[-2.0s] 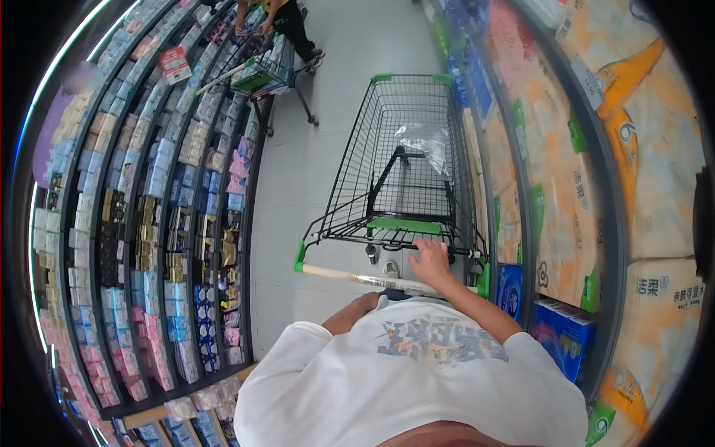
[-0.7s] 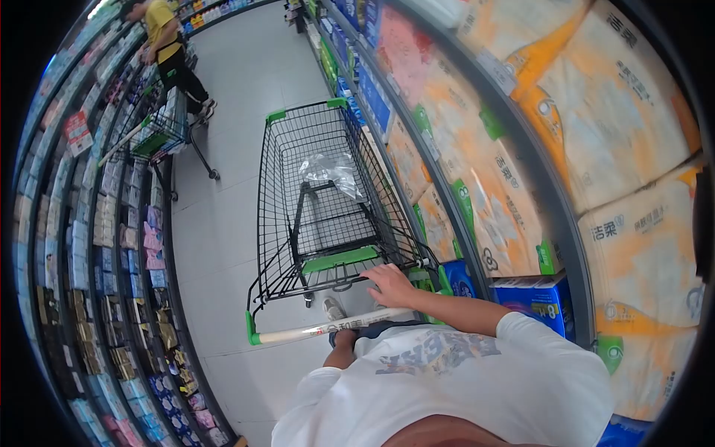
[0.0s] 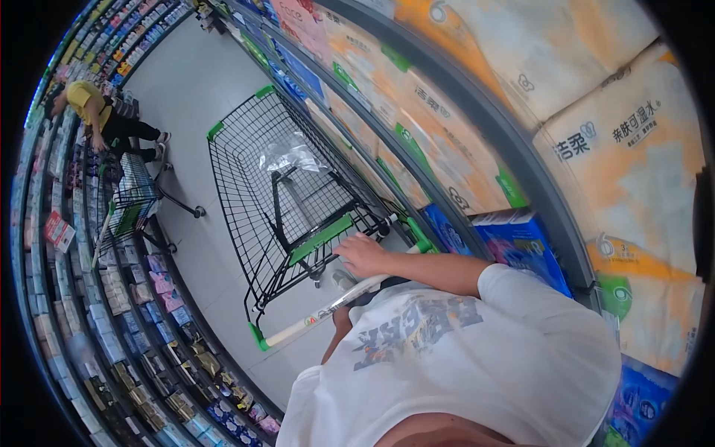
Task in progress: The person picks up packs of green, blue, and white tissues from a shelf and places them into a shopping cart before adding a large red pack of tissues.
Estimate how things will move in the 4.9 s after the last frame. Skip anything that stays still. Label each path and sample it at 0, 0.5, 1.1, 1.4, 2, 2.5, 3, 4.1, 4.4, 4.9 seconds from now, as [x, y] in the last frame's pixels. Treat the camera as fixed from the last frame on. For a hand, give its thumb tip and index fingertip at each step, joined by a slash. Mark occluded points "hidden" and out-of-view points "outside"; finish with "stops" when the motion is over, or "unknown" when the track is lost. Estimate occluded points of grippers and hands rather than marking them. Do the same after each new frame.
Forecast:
black wire shopping cart with green trim: [299, 210] [314, 208] [311, 244] [307, 255] [326, 292] [413, 386] [437, 396] outside stops
left hand: [358, 325]/[351, 318] [360, 326]/[356, 316] [336, 336]/[335, 320] [322, 320]/[317, 311] [350, 342]/[341, 342] [432, 396]/[424, 394] [457, 399]/[449, 399] unknown
right hand: [348, 265]/[337, 254] [358, 266]/[354, 258] [364, 279]/[374, 282] [356, 306]/[359, 302] [459, 380]/[460, 377] [546, 409]/[546, 406] unknown

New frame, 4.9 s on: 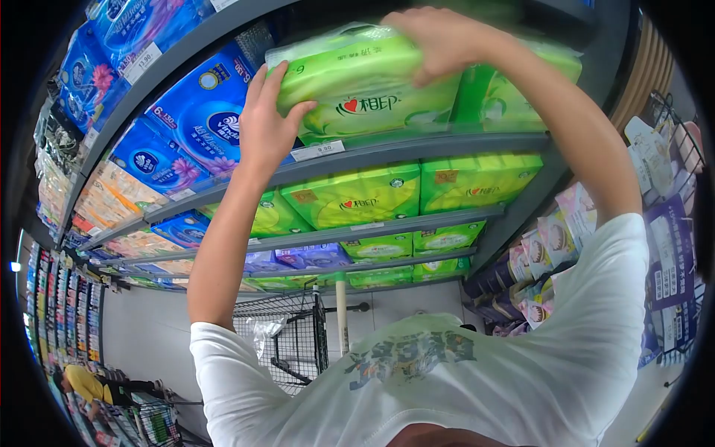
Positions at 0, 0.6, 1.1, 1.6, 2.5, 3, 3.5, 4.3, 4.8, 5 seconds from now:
black wire shopping cart with green trim: [281, 341] [281, 341] [281, 341] [281, 341] [281, 341] [281, 341] [240, 328] [254, 331] stops
light green six-pack of tissues: [364, 92] [324, 162] [338, 258] [315, 277] [256, 341] [279, 344] [294, 349] [299, 352] [296, 345] [296, 345]
left hand: [306, 101]/[283, 62] [251, 223]/[193, 152] [276, 277]/[259, 225] [248, 267]/[251, 255] [257, 366]/[237, 363] [291, 372]/[268, 366] [293, 372]/[278, 365] [307, 372]/[295, 370] [275, 245]/[270, 237] [373, 162]/[370, 136]
right hand: [422, 83]/[401, 28] [438, 181]/[391, 86] [401, 247]/[391, 185] [347, 247]/[355, 226] [262, 324]/[254, 308] [288, 330]/[282, 314] [300, 313]/[295, 308] [360, 253]/[359, 241] [514, 74]/[527, 42] [549, 76]/[564, 33]

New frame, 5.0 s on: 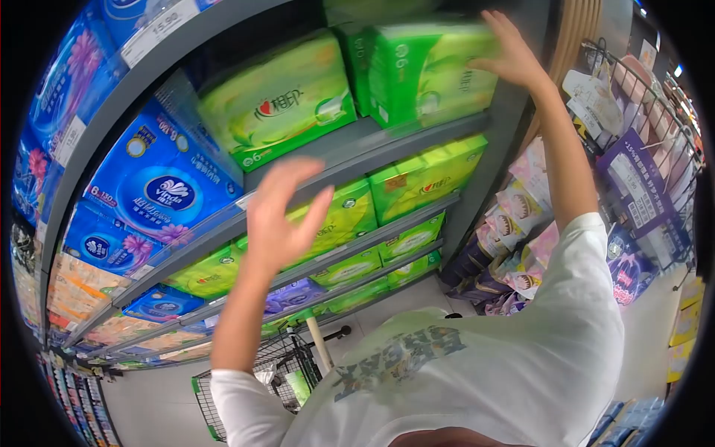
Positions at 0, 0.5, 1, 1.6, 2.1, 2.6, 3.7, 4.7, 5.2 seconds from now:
light green six-pack of tissues: [436, 74] [438, 78] [437, 76] [434, 60] [387, 114] [284, 316] [216, 404] [288, 397] [288, 402]
left hand: [323, 193]/[313, 168] [418, 69]/[378, 24] [421, 79]/[387, 36] [412, 70]/[376, 14] [284, 131]/[233, 71] [243, 362]/[197, 318] [241, 416]/[208, 397] [303, 401]/[292, 400] [238, 319]/[234, 313]
right hand: [476, 55]/[484, 10] [488, 67]/[485, 24] [498, 64]/[483, 29] [504, 60]/[490, 6] [487, 130]/[465, 23] [375, 298]/[304, 247] [239, 389]/[208, 384] [353, 309]/[352, 300] [336, 230]/[329, 217]

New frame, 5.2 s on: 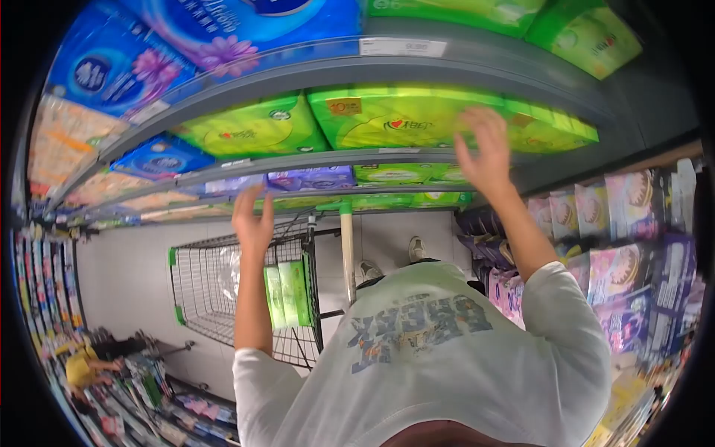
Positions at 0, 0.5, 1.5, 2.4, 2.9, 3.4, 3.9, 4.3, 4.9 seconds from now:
large lime green ten-pack of tissues: [402, 120] [412, 119] [422, 118] [418, 132] [456, 148] [483, 217] [459, 250] [289, 278] [228, 335]
left hand: [268, 197]/[264, 188] [351, 116]/[341, 82] [350, 148]/[347, 120] [343, 163]/[331, 140] [325, 177]/[309, 151] [314, 156]/[305, 128] [291, 172]/[290, 153] [215, 333]/[172, 282] [233, 363]/[188, 342]
right hand: [459, 136]/[463, 118] [469, 121]/[487, 93] [481, 141]/[496, 92] [500, 159]/[496, 107] [534, 180]/[539, 119] [553, 161]/[551, 117] [520, 189]/[520, 140] [393, 264]/[366, 200] [212, 349]/[181, 335]

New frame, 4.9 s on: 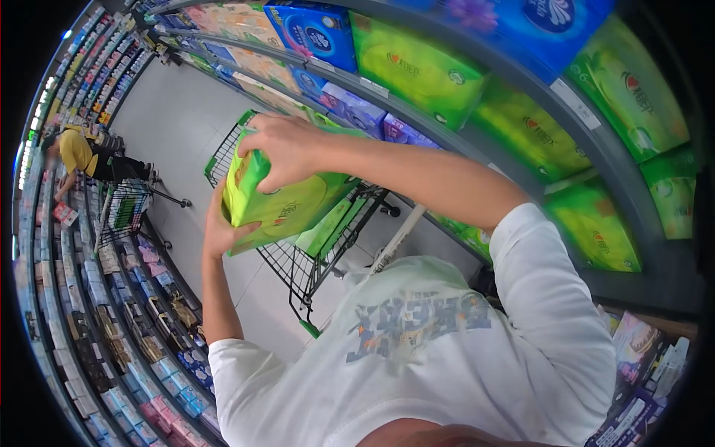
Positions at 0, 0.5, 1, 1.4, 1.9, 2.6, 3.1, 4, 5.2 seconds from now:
black wire shopping cart with green trim: [299, 229] [299, 229] [299, 229] [299, 229] [299, 229] [326, 180] [307, 181] [362, 208] [362, 208]
large lime green ten-pack of tissues: [285, 192] [275, 167] [292, 182] [293, 181] [306, 179] stops
blue Vinda tissue pack: [531, 28] [531, 28] [531, 28] [531, 28] [531, 28] [531, 28] [531, 28] outside outside
left hand: [256, 224]/[230, 175] [271, 184]/[252, 156] [292, 196]/[275, 174] [297, 186]/[285, 174] [403, 186]/[398, 167] [410, 220]/[403, 210] [388, 200]/[378, 195] unknown
right hand: [268, 187]/[247, 154] [409, 165]/[409, 148] [478, 280]/[482, 278] [475, 272]/[478, 272] [466, 232]/[469, 226] [481, 278]/[479, 278] [609, 81]/[625, 68] unknown

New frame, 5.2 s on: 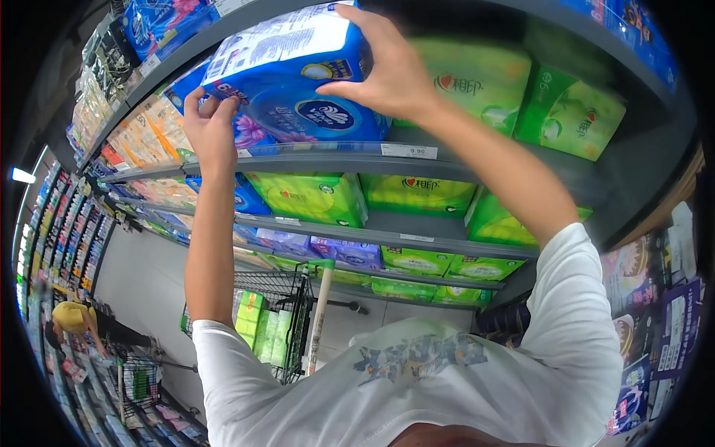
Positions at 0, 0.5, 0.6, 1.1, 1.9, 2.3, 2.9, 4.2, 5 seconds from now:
black wire shopping cart with green trim: [261, 320] [261, 320] [261, 320] [261, 320] [261, 320] [261, 320] [261, 320] [197, 292] [174, 287]
blue Vinda tissue pack: [299, 80] [317, 124] [337, 164] [346, 256] [235, 261] [205, 267] [193, 296] [202, 314] [202, 314]
left hand: [231, 96]/[210, 85] [190, 117]/[189, 77] [237, 149]/[234, 109] [288, 231]/[279, 202] [233, 294]/[200, 224] [206, 295]/[191, 240] [199, 308]/[179, 289] [321, 319]/[313, 313] [274, 305]/[264, 306]
right hand: [327, 90]/[345, 10] [385, 77]/outside [385, 126]/[423, 46] [374, 216]/[392, 170] [262, 278]/[237, 226] [246, 274]/[219, 227] [309, 261]/[307, 255] [420, 323]/[423, 321] [380, 305]/[384, 304]

